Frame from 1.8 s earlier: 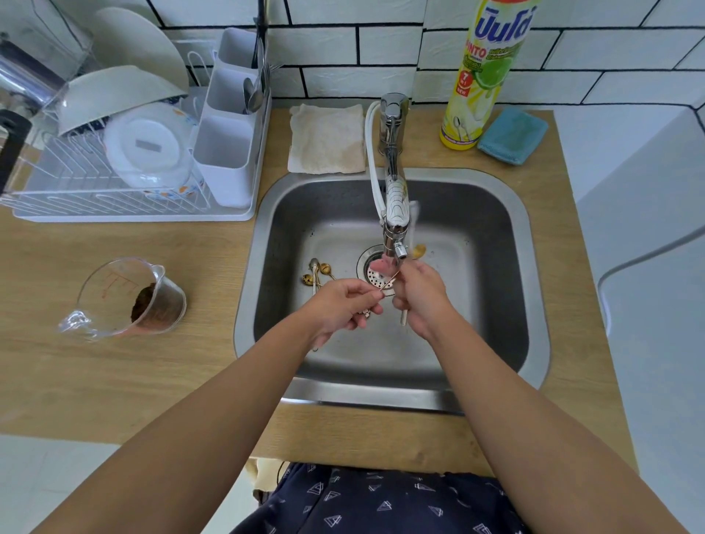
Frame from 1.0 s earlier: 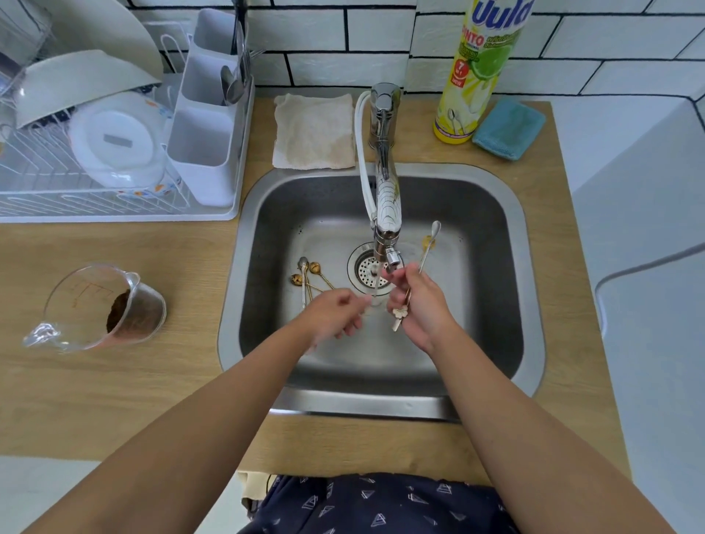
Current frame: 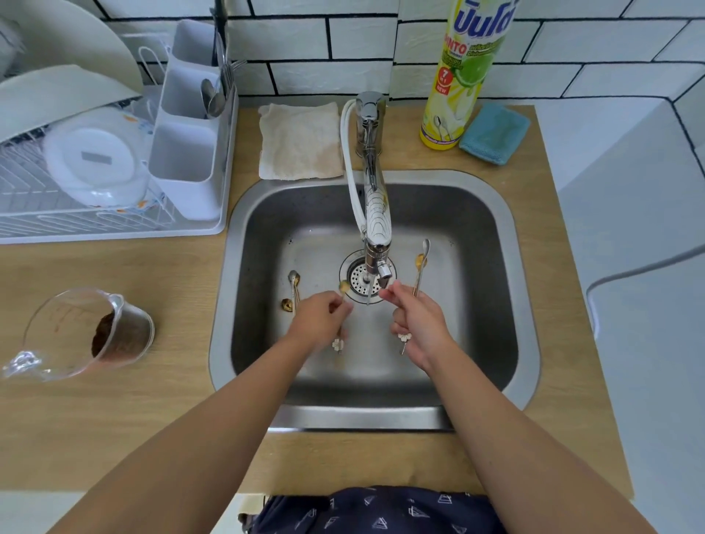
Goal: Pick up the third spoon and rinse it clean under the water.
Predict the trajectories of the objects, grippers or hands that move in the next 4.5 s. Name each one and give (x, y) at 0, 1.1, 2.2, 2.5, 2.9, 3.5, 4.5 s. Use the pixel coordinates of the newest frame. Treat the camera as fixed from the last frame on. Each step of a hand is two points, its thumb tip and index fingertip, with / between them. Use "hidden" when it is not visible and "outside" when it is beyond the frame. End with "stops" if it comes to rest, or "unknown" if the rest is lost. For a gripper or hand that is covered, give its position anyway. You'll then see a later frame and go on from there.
bunch of small silver and gold spoons: (415, 294) (394, 281) (389, 292) (399, 283) (418, 277) (446, 279) (449, 281)
small gold spoon with flower handle: (335, 306) (354, 312) (350, 309) (354, 306) (374, 286) (397, 278) (400, 283)
left hand: (349, 301)/(345, 314) (358, 303)/(366, 322) (349, 298)/(357, 316) (352, 294)/(359, 318) (363, 292)/(368, 298) (377, 278)/(380, 282) (379, 287)/(391, 293)
right hand: (393, 284)/(389, 292) (374, 277)/(365, 278) (359, 289)/(354, 287) (376, 274)/(371, 289) (385, 269)/(388, 280) (419, 267)/(413, 273) (420, 265)/(418, 271)

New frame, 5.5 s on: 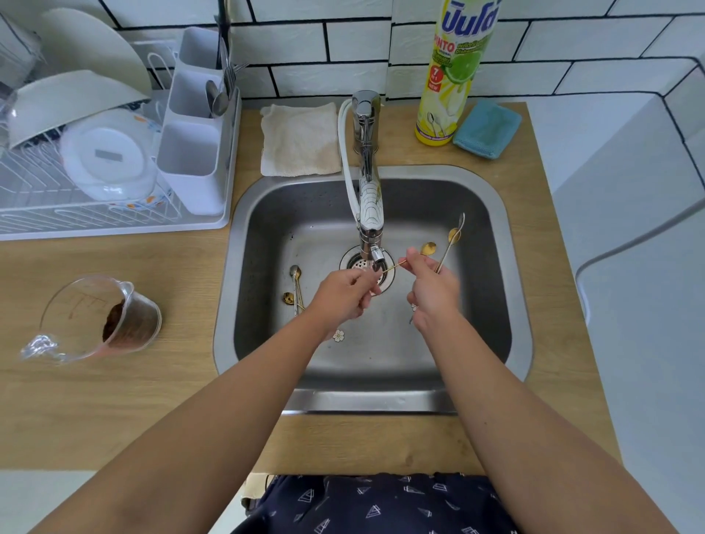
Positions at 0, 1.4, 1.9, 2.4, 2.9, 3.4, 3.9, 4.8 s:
bunch of small silver and gold spoons: (439, 268) (398, 269) (414, 271) (396, 272) (409, 269) (402, 276) stops
small gold spoon with flower handle: (393, 266) (359, 284) (368, 280) (360, 278) (365, 275) (365, 282) (361, 283) (357, 287)
left hand: (378, 270)/(379, 292) (355, 296)/(360, 305) (348, 283)/(350, 299) (345, 285)/(351, 296) (348, 293)/(350, 299) (354, 294)/(352, 303) (354, 298)/(351, 306) (349, 289)/(343, 296)
right hand: (410, 251)/(409, 262) (369, 266)/(369, 272) (380, 261)/(377, 271) (360, 272)/(367, 276) (373, 266)/(376, 271) (368, 272)/(372, 277) stops

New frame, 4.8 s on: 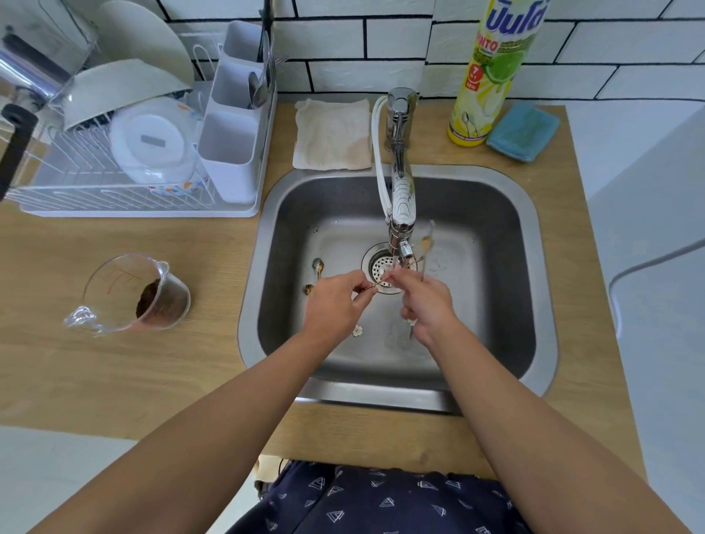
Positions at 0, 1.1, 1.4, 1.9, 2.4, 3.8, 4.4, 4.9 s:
bunch of small silver and gold spoons: (422, 276) (419, 272) (420, 274) (418, 270) (417, 271) (410, 278) (408, 277) (456, 263)
small gold spoon with flower handle: (380, 283) (380, 290) (378, 295) (376, 296) (371, 298) (371, 294) (371, 288) (420, 260)
left hand: (373, 284)/(366, 291) (377, 300)/(369, 311) (376, 304)/(369, 314) (379, 299)/(372, 312) (372, 292)/(374, 309) (367, 295)/(371, 314) (371, 283)/(377, 302) (401, 259)/(404, 272)
right hand: (394, 269)/(393, 275) (407, 259)/(396, 270) (393, 267)/(393, 278) (399, 260)/(389, 270) (394, 258)/(390, 270) (382, 271)/(384, 276) (380, 266)/(376, 274) (434, 249)/(431, 261)

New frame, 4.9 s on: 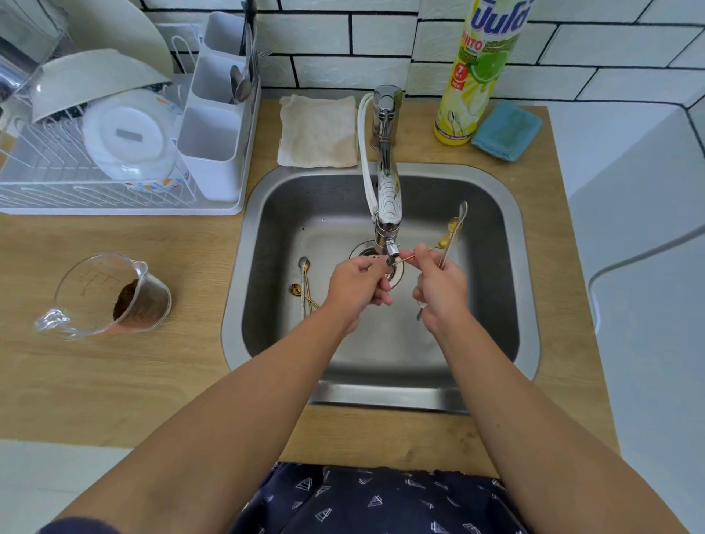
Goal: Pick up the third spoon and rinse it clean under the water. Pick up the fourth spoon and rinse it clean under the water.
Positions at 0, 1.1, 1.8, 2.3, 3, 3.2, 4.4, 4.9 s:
bunch of small silver and gold spoons: (442, 261) (441, 264) (438, 266) (435, 261) (424, 263) (417, 264) (432, 272) (402, 280)
small gold spoon with flower handle: (407, 259) (402, 262) (402, 263) (399, 258) (393, 261) (389, 264) (427, 273) (400, 284)
long slim silver spoon: (304, 296) (304, 296) (304, 296) (304, 296) (304, 296) (304, 296) (300, 293) (355, 301)
left hand: (388, 258)/(391, 271) (382, 257)/(384, 287) (377, 261)/(384, 275) (381, 261)/(378, 287) (385, 263)/(383, 281) (381, 263)/(386, 280) (299, 296)/(292, 298) (358, 300)/(358, 307)
right hand: (420, 248)/(417, 260) (410, 248)/(404, 259) (408, 250)/(403, 259) (404, 246)/(399, 259) (393, 253)/(393, 257) (389, 255)/(385, 259) (425, 251)/(408, 263) (358, 278)/(376, 265)

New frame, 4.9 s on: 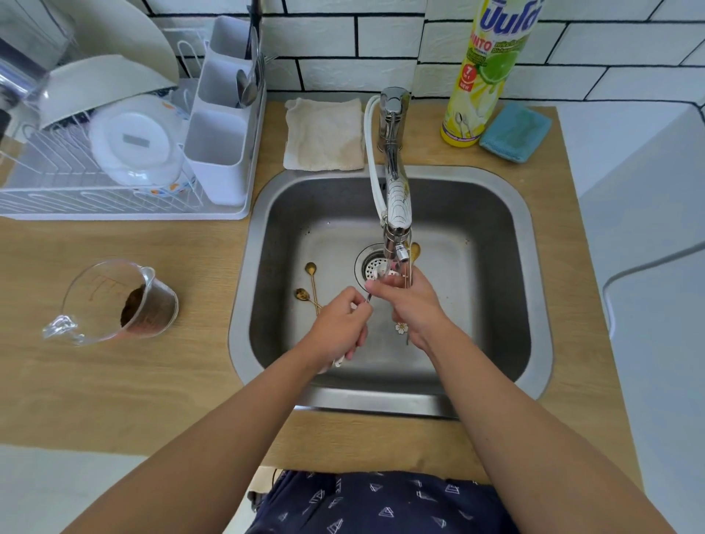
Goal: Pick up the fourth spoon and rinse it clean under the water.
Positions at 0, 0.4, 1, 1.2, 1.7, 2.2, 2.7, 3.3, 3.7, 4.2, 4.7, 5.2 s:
bunch of small silver and gold spoons: (410, 284) (415, 275) (407, 278) (411, 275) (411, 276) (403, 281) (409, 276) (417, 276) (416, 279) (455, 273) (450, 269) (440, 265)
small gold spoon with flower handle: (409, 288) (414, 278) (406, 284) (411, 280) (411, 284) (410, 283) (409, 283) (410, 283) (410, 285) (447, 277) (442, 273) (435, 270)
long slim silver spoon: (363, 306) (370, 306) (367, 303) (369, 305) (370, 307) (365, 309) (368, 306) (362, 315) (367, 302) (405, 269) (405, 269) (398, 275)
left hand: (366, 305)/(366, 312) (369, 307)/(369, 314) (368, 302)/(366, 309) (370, 306)/(369, 313) (378, 304)/(373, 318) (367, 303)/(367, 327) (364, 300)/(366, 327) (364, 299)/(373, 317) (362, 294)/(366, 315) (397, 261)/(385, 283) (405, 262)/(388, 291) (392, 272)/(391, 292)
right hand: (366, 282)/(384, 269) (393, 261)/(389, 274) (377, 272)/(381, 276) (395, 258)/(385, 270) (396, 259)/(381, 274) (375, 276)/(379, 278) (390, 261)/(382, 273) (393, 262)/(387, 277) (394, 264)/(382, 277) (426, 259)/(422, 264) (422, 255)/(415, 260) (414, 251)/(411, 258)

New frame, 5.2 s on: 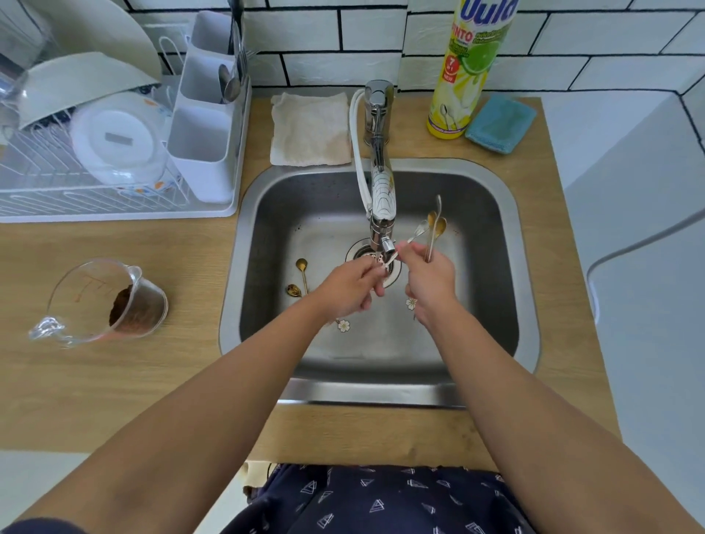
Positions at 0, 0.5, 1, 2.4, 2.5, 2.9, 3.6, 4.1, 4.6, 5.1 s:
bunch of small silver and gold spoons: (428, 257) (400, 272) (410, 265) (393, 272) (393, 271) (389, 278) (391, 272) (401, 274) (445, 255) (420, 262)
small gold spoon with flower handle: (423, 262) (397, 280) (404, 272) hidden hidden hidden hidden (395, 280) (436, 260) (413, 269)
long slim silver spoon: (386, 268) (359, 286) (363, 286) (351, 289) (353, 291) (350, 298) (353, 295) (359, 283) (401, 251) (389, 257)
left hand: (381, 266)/(381, 285) (358, 283)/(368, 297) (362, 286)/(363, 300) (352, 280)/(349, 301) (354, 287)/(349, 304) (354, 296)/(347, 311) (354, 292)/(347, 309) (357, 281)/(354, 287) (388, 253)/(385, 280) (382, 255)/(370, 281)
right hand: (402, 244)/(399, 251) (362, 269)/(367, 276) (369, 264)/(377, 266) (356, 271)/(368, 273) (358, 273)/(371, 273) (355, 279)/(372, 272) (360, 268)/(372, 268) (379, 261)/(366, 264) (414, 240)/(416, 249) (388, 250)/(383, 253)

